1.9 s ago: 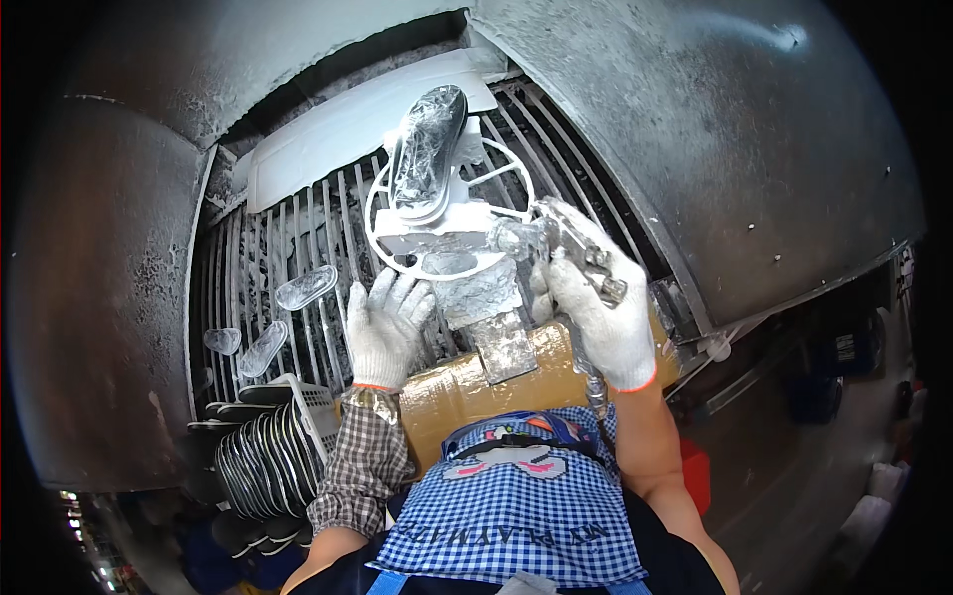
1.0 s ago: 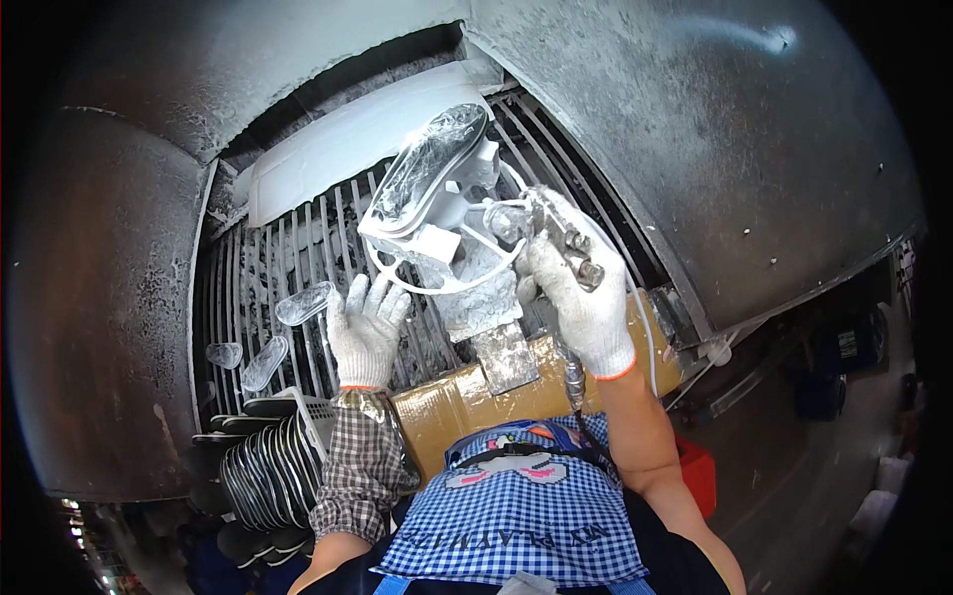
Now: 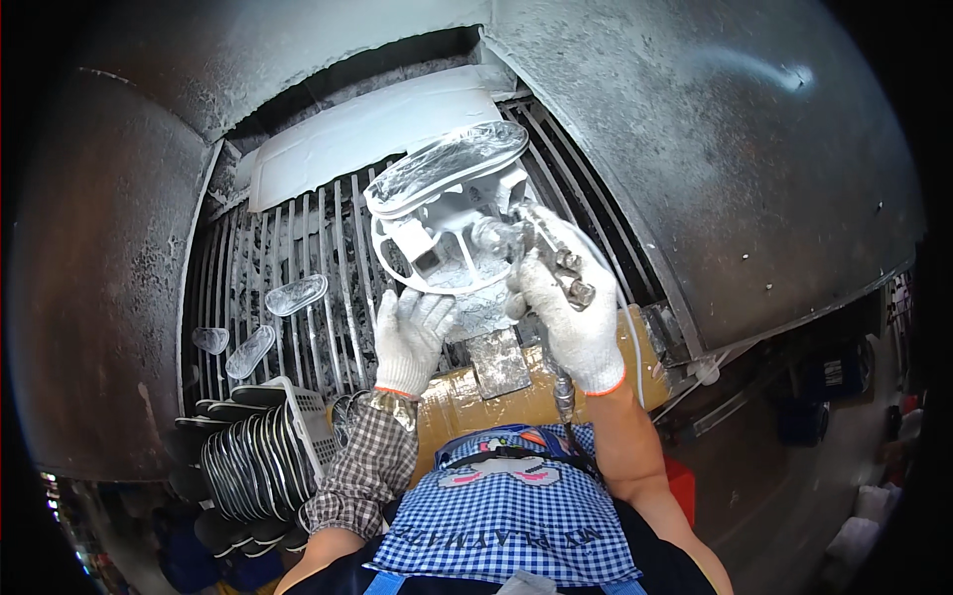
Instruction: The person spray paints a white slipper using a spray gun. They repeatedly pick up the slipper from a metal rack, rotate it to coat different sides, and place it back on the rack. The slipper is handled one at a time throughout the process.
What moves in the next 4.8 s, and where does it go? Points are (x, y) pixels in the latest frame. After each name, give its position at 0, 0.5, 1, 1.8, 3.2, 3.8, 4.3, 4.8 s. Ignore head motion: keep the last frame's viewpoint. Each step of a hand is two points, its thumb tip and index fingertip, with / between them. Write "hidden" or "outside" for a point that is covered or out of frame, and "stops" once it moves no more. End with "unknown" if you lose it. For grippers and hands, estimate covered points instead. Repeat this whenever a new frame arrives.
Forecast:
metal spray gun: (539, 247) (601, 227) (603, 250) (632, 264) (572, 252) (605, 241) (566, 246) (608, 296)
left hand: (385, 290)/(427, 278) (379, 291)/(423, 278) (355, 288)/(396, 275) (386, 287)/(427, 276) (321, 237)/(351, 229) (376, 285)/(409, 279) (393, 286)/(425, 276) (447, 284)/(468, 281)
right hand: (521, 268)/(527, 215) (586, 241)/(593, 198) (599, 265)/(605, 217) (624, 285)/(628, 235) (568, 271)/(569, 226) (596, 257)/(608, 213) (554, 273)/(566, 219) (593, 300)/(602, 278)

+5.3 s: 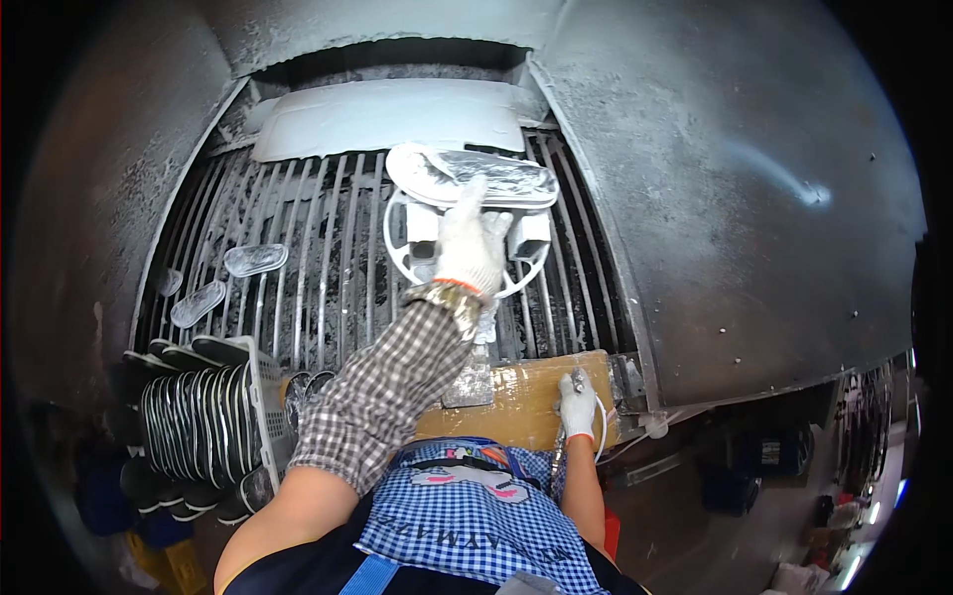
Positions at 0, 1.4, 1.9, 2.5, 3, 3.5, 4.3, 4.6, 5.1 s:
metal spray gun: (576, 381) (584, 380) (584, 379) (576, 385) (569, 383) (566, 384) (568, 384) (568, 384) (581, 359)
plastic-wrapped slipper sole: (472, 177) (329, 289) stops
plastic-wrapped slipper sole: (322, 385) (322, 385) (322, 385) (335, 422) (471, 348) (488, 167) (482, 177) stops
left hand: (479, 180)/(485, 178) (326, 294)/(339, 292) (330, 319)/(325, 315) (334, 394)/(330, 378) (415, 306)/(420, 259) (415, 133)/(418, 120) (410, 145)/(408, 137) (407, 148)/(407, 141) (391, 259)/(391, 250)
right hand: (563, 377)/(573, 371) (569, 379)/(581, 368) (567, 378)/(581, 370) (562, 383)/(577, 373) (555, 382)/(574, 372) (555, 381)/(575, 368) (555, 381)/(574, 368) (556, 380)/(574, 367) (565, 361)/(579, 340)

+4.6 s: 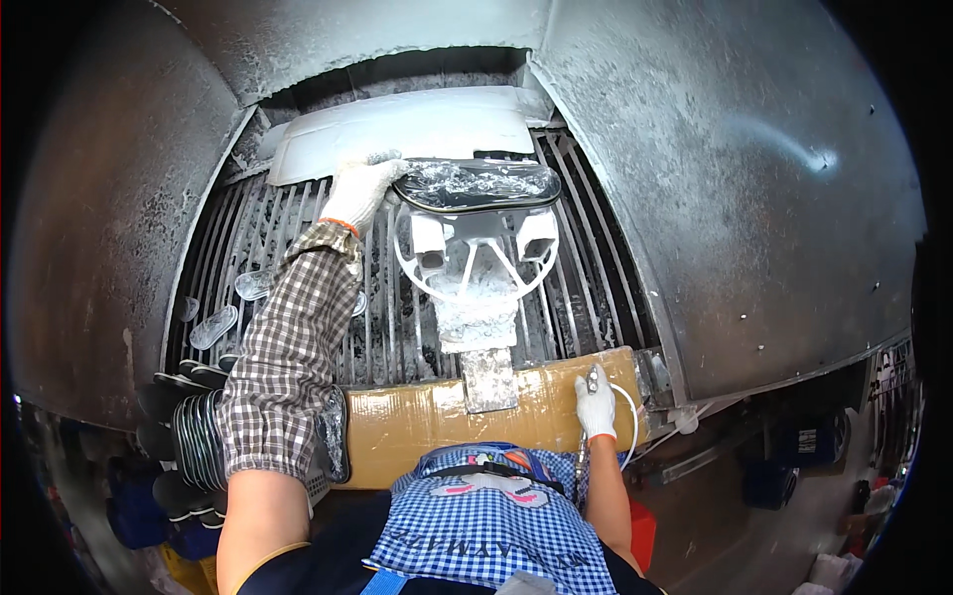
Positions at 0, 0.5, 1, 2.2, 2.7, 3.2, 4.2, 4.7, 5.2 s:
metal spray gun: (593, 381) (600, 355) (512, 308) (582, 275) (595, 275) (627, 273) (638, 304) (613, 304) (584, 278)
left hand: (402, 162)/(402, 155) (401, 271)/(402, 262) (459, 310)/(464, 288) (468, 311)/(479, 294) (458, 312)/(469, 291) (435, 308)/(447, 285) (435, 304)/(457, 288) (389, 293)/(414, 278) (356, 262)/(381, 260)
right hand: (579, 378)/(598, 364) (583, 358)/(596, 335) (494, 347)/(512, 264) (561, 296)/(584, 248) (582, 288)/(595, 248) (614, 284)/(631, 247) (640, 319)/(641, 277) (607, 320)/(612, 274) (571, 294)/(584, 249)

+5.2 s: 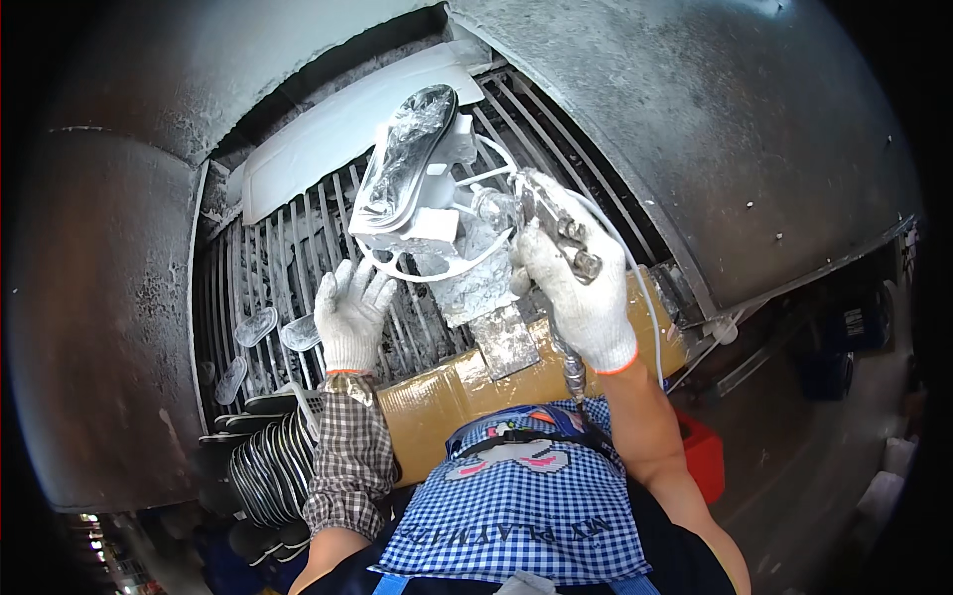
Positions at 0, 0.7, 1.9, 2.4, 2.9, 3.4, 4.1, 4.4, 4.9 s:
metal spray gun: (536, 216) (550, 190) (534, 205) (603, 189) (609, 207) (609, 220) (596, 232) (551, 236) (528, 211)
plastic-wrapped slipper sole: (407, 158) (412, 155) (417, 149) (423, 148) (426, 152) (424, 153) (431, 155) (426, 157) (416, 157)
left hand: (326, 273)/(353, 262) (317, 263)/(342, 255) (374, 288)/(404, 273) (353, 286)/(388, 267) (331, 280)/(360, 265) (393, 278)/(428, 261) (347, 283)/(375, 268) (357, 293)/(384, 281) (374, 299)/(401, 289)
right hand: (523, 239)/(528, 182) (537, 208)/(544, 159) (521, 228)/(529, 175) (591, 205)/(604, 157) (599, 236)/(604, 180) (602, 246)/(608, 187) (589, 262)/(588, 205) (549, 267)/(542, 208) (525, 234)/(522, 187)

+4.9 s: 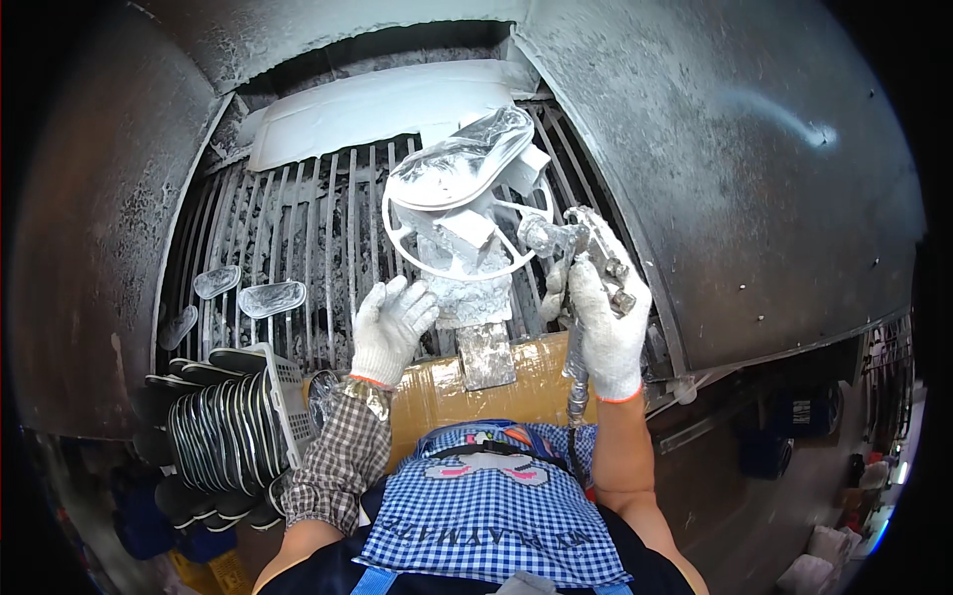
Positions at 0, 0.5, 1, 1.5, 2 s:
metal spray gun: (578, 247) (607, 251) (618, 296) (594, 344) (601, 346)
left hand: (377, 284)/(404, 282) (391, 279)/(426, 270) (386, 276)/(413, 268) (446, 222)/(459, 208) (513, 185)/(498, 169)
right hand: (573, 267)/(575, 224) (593, 272)/(606, 225) (603, 298)/(622, 273) (575, 350)/(593, 334) (582, 347)/(595, 330)

